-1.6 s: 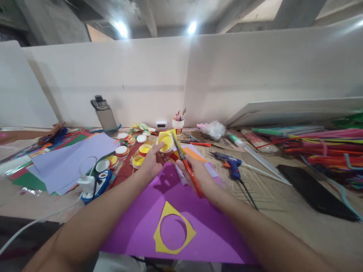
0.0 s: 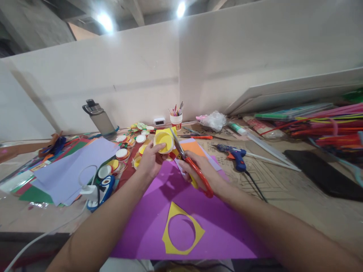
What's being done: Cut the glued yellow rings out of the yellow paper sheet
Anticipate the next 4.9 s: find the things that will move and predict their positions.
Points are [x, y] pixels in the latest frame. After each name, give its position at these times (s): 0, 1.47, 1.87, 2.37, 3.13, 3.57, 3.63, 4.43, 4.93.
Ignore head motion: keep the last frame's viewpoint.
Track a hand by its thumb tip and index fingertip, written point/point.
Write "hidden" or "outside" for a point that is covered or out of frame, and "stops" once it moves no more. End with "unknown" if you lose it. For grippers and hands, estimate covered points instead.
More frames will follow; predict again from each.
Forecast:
thin yellow paper offcut: [170, 132] [168, 136] [168, 136] [169, 135] [171, 135] [172, 138] stops

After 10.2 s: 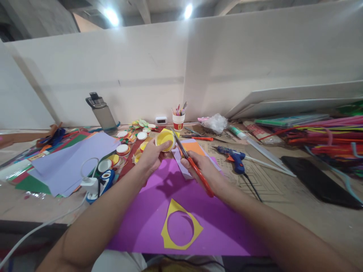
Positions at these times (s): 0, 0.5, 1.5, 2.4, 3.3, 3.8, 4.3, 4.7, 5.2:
thin yellow paper offcut: [171, 134] [178, 139] [179, 141] [182, 143] stops

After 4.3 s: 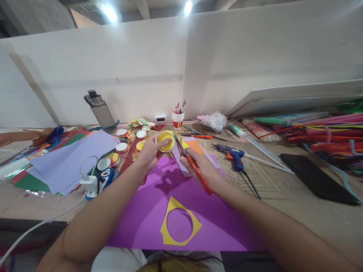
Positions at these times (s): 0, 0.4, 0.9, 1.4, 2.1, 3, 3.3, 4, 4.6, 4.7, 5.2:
red-handled scissors: [189, 159] [189, 159] [188, 160] [188, 160] [189, 160] [188, 159] [188, 160] [195, 155] [195, 156] [196, 155] [197, 175]
yellow ring with white rim: [165, 141] [164, 141] [162, 139] [165, 142] [163, 142] [164, 144] [164, 144] [175, 173] [173, 182] stops
thin yellow paper offcut: [184, 144] [182, 142] [182, 142] [182, 143] [182, 143] [181, 162] [181, 162] [181, 162] [181, 162] [181, 162] [181, 150]
left hand: [174, 141]/[169, 135] [173, 141]/[169, 136] [170, 136]/[166, 134] [174, 139]/[169, 135] [171, 140]/[169, 136] [173, 145]/[172, 140] [172, 145]/[172, 139] [183, 167]/[183, 167] [174, 163]/[177, 159] [173, 166]/[176, 162] [170, 147]/[173, 148]
right hand: [179, 159]/[187, 163] [179, 159]/[186, 164] [178, 159]/[186, 165] [178, 160]/[185, 164] [178, 160]/[187, 166] [178, 159]/[185, 165] [178, 160]/[186, 166] [194, 153]/[197, 152] [197, 155]/[198, 151] [198, 155]/[198, 151] [187, 151]/[187, 153]

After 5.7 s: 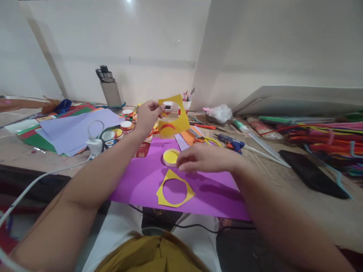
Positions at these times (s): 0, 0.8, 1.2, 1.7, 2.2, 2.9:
yellow sheet with hole and red-rimmed ring: [172, 117] [177, 119] [192, 112] [178, 106] [177, 107] [170, 103]
left hand: [166, 104]/[163, 109] [177, 108]/[171, 112] [175, 102]/[176, 110] [171, 115]/[170, 113] [172, 117]/[170, 114] [168, 114]/[164, 110]
right hand: [179, 166]/[179, 170] [187, 129]/[195, 113] [193, 125]/[195, 122] [195, 132]/[200, 133] [199, 143]/[201, 138] unknown

